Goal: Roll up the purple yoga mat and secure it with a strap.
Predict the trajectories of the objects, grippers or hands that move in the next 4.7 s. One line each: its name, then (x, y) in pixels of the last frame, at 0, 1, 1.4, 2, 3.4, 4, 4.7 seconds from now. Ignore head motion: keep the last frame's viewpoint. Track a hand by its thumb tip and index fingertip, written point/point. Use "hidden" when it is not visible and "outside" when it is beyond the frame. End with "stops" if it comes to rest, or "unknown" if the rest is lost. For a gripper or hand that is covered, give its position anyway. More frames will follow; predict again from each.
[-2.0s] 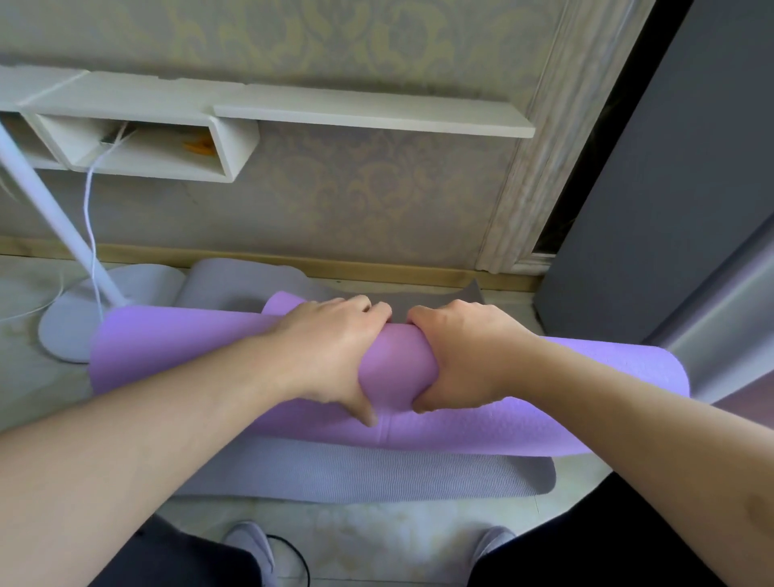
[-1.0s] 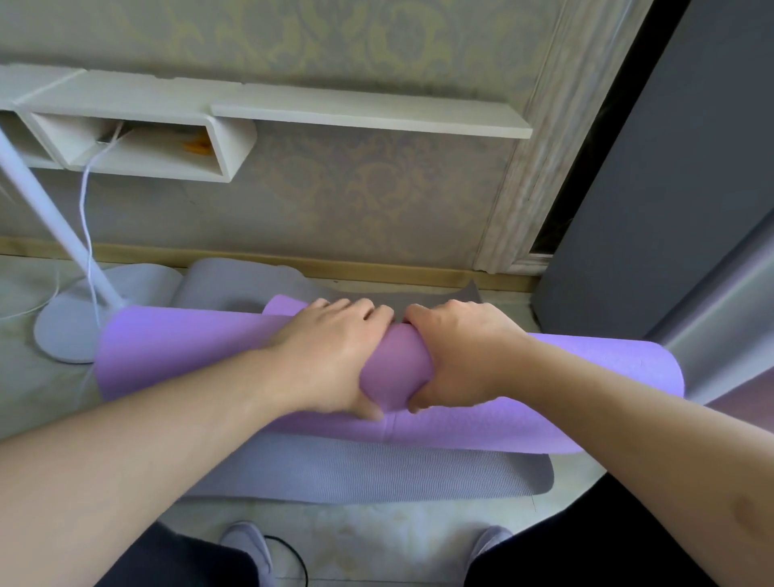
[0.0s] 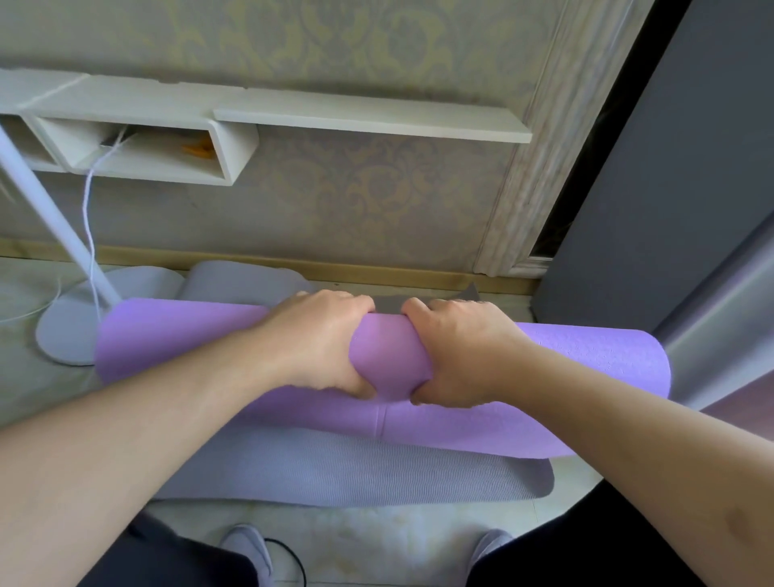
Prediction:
purple yoga mat: (387, 378) (389, 378) (394, 375) (386, 378) (399, 386) (392, 388) (396, 392)
right hand: (414, 396)/(420, 329) (416, 405)/(423, 326) (415, 395)/(424, 321) (424, 410)/(425, 323) (412, 405)/(418, 328) (412, 415)/(413, 325) (417, 405)/(426, 334)

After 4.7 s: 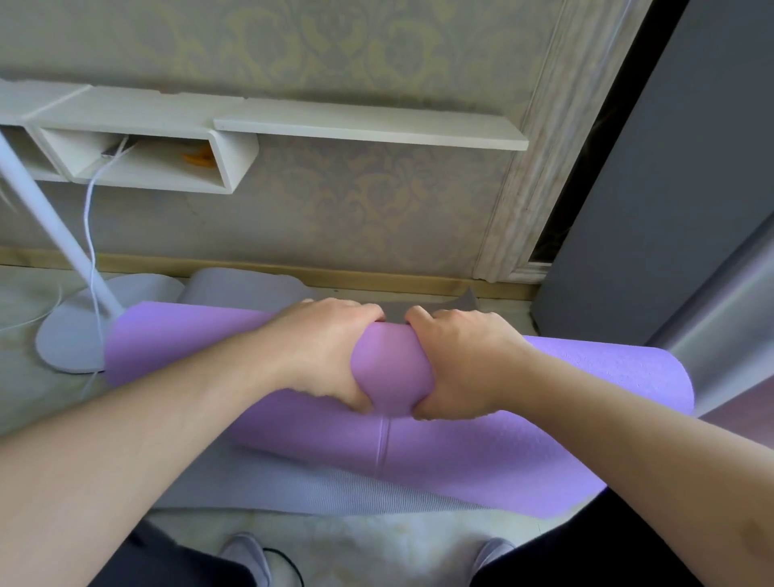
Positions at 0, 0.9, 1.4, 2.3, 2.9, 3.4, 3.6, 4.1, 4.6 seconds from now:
left hand: (373, 416)/(378, 341) (377, 404)/(369, 341) (374, 401)/(378, 333) (371, 406)/(369, 333) (388, 404)/(376, 332) (389, 404)/(385, 331) (388, 407)/(378, 338) (385, 404)/(385, 330) (369, 412)/(366, 337)
right hand: (416, 412)/(424, 341) (413, 417)/(420, 329) (409, 415)/(406, 323) (412, 407)/(417, 332) (414, 414)/(411, 324) (411, 416)/(403, 322) (414, 412)/(411, 332) (404, 408)/(400, 319) (414, 411)/(414, 328)

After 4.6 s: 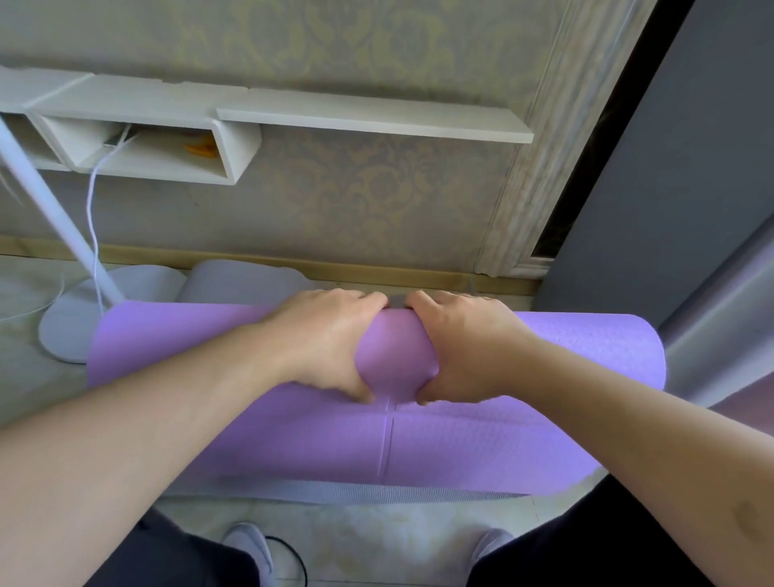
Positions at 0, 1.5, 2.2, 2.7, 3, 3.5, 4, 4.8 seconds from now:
left hand: (372, 402)/(370, 328) (376, 399)/(366, 325) (371, 413)/(361, 345) (372, 421)/(358, 347) (376, 427)/(378, 333) (369, 422)/(377, 312) (370, 422)/(378, 312) (376, 409)/(372, 335)
right hand: (416, 401)/(418, 320) (425, 409)/(413, 308) (417, 408)/(404, 318) (412, 423)/(401, 322) (413, 410)/(412, 334) (417, 403)/(419, 330) (416, 403)/(419, 324) (410, 408)/(409, 328)

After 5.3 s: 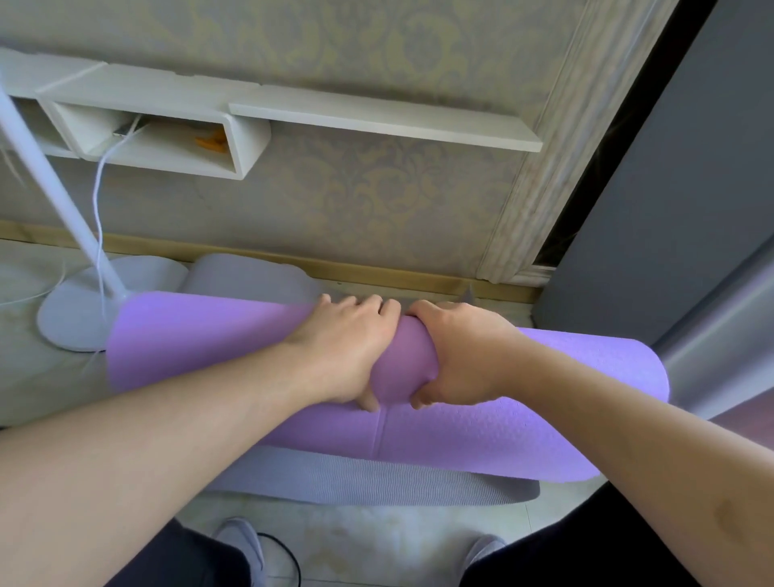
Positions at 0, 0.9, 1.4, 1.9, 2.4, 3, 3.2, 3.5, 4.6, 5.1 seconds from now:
purple yoga mat: (391, 389) (385, 385) (379, 387) (381, 386) (382, 382) (382, 375) (382, 375) (397, 379) (385, 374) (382, 371)
left hand: (370, 409)/(380, 329) (369, 420)/(383, 324) (364, 409)/(371, 336) (370, 411)/(378, 339) (374, 408)/(384, 331) (367, 407)/(368, 331) (369, 415)/(376, 324) (368, 416)/(383, 317) (372, 415)/(383, 308) (367, 415)/(365, 339)
right hand: (411, 408)/(415, 333) (406, 404)/(403, 315) (406, 414)/(403, 326) (406, 419)/(409, 329) (413, 424)/(411, 325) (424, 418)/(420, 321) (420, 410)/(419, 329) (428, 404)/(429, 329) (419, 407)/(418, 330) (424, 418)/(416, 326)

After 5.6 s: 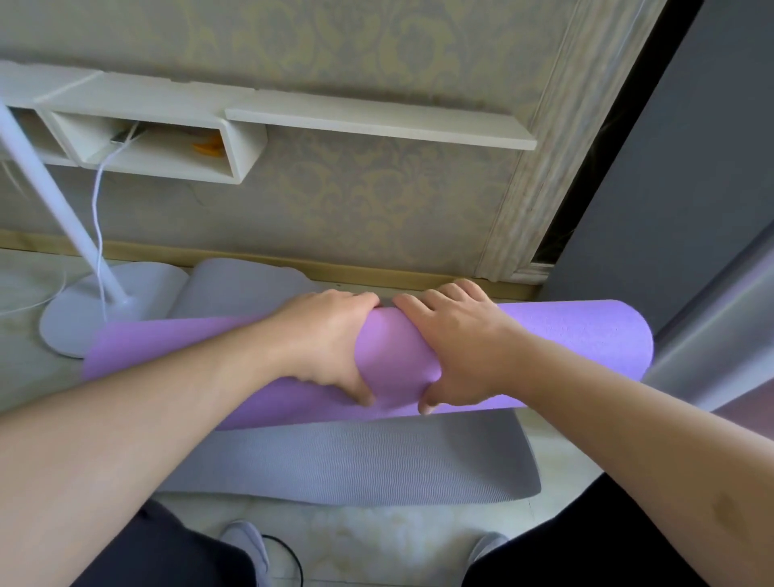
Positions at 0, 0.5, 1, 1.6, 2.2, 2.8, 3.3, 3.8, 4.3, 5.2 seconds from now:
purple yoga mat: (380, 363) (378, 364) (390, 370) (383, 367) (384, 373) (367, 376) (310, 367) (360, 368) (444, 352) (388, 433)
left hand: (374, 408)/(372, 329) (375, 412)/(369, 335) (373, 418)/(379, 335) (364, 419)/(384, 331) (363, 422)/(387, 327) (361, 435)/(381, 340) (345, 411)/(343, 339) (418, 427)/(436, 328) (488, 391)/(463, 272) (458, 361)/(419, 267)
right hand: (419, 412)/(404, 315) (417, 413)/(409, 320) (418, 412)/(414, 333) (404, 414)/(401, 328) (407, 416)/(410, 337) (400, 417)/(402, 345) (446, 407)/(415, 299) (423, 395)/(437, 363) (498, 189)/(482, 169) (330, 254)/(380, 266)

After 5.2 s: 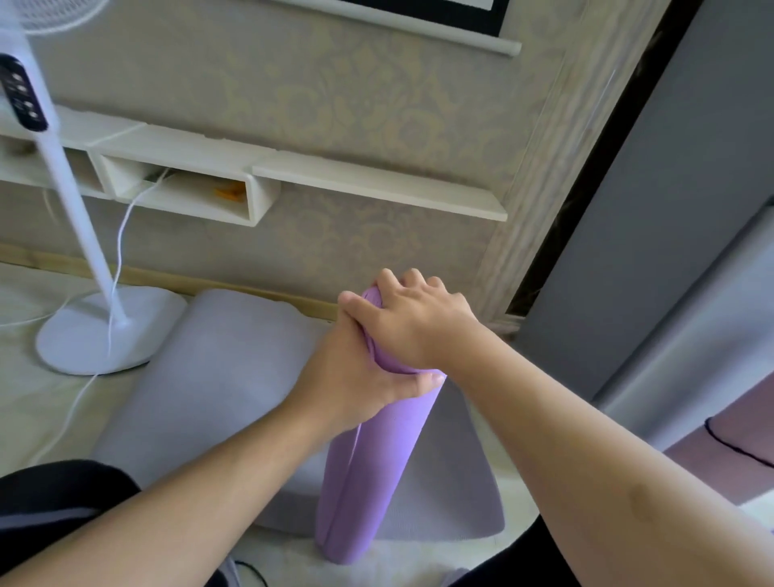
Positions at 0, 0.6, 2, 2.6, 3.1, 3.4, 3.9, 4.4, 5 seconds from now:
purple yoga mat: (376, 436) (367, 435) (599, 446) (560, 511) (564, 518) (587, 506) (562, 429) (346, 368) (308, 364)
black elastic loop strap: hidden hidden hidden outside outside outside outside (399, 252) (313, 264)
left hand: (432, 382)/(407, 310) (431, 371)/(395, 305) (689, 469)/(668, 366) outside/(692, 580) outside outside/(707, 583) (615, 427)/(639, 346) (387, 332)/(369, 242) (328, 290)/(328, 304)
right hand: (344, 296)/(377, 307) (361, 280)/(370, 265) (670, 382)/(679, 358) (686, 575)/(672, 580) outside outside (681, 404)/(679, 402) (377, 287)/(409, 275) (319, 314)/(342, 291)

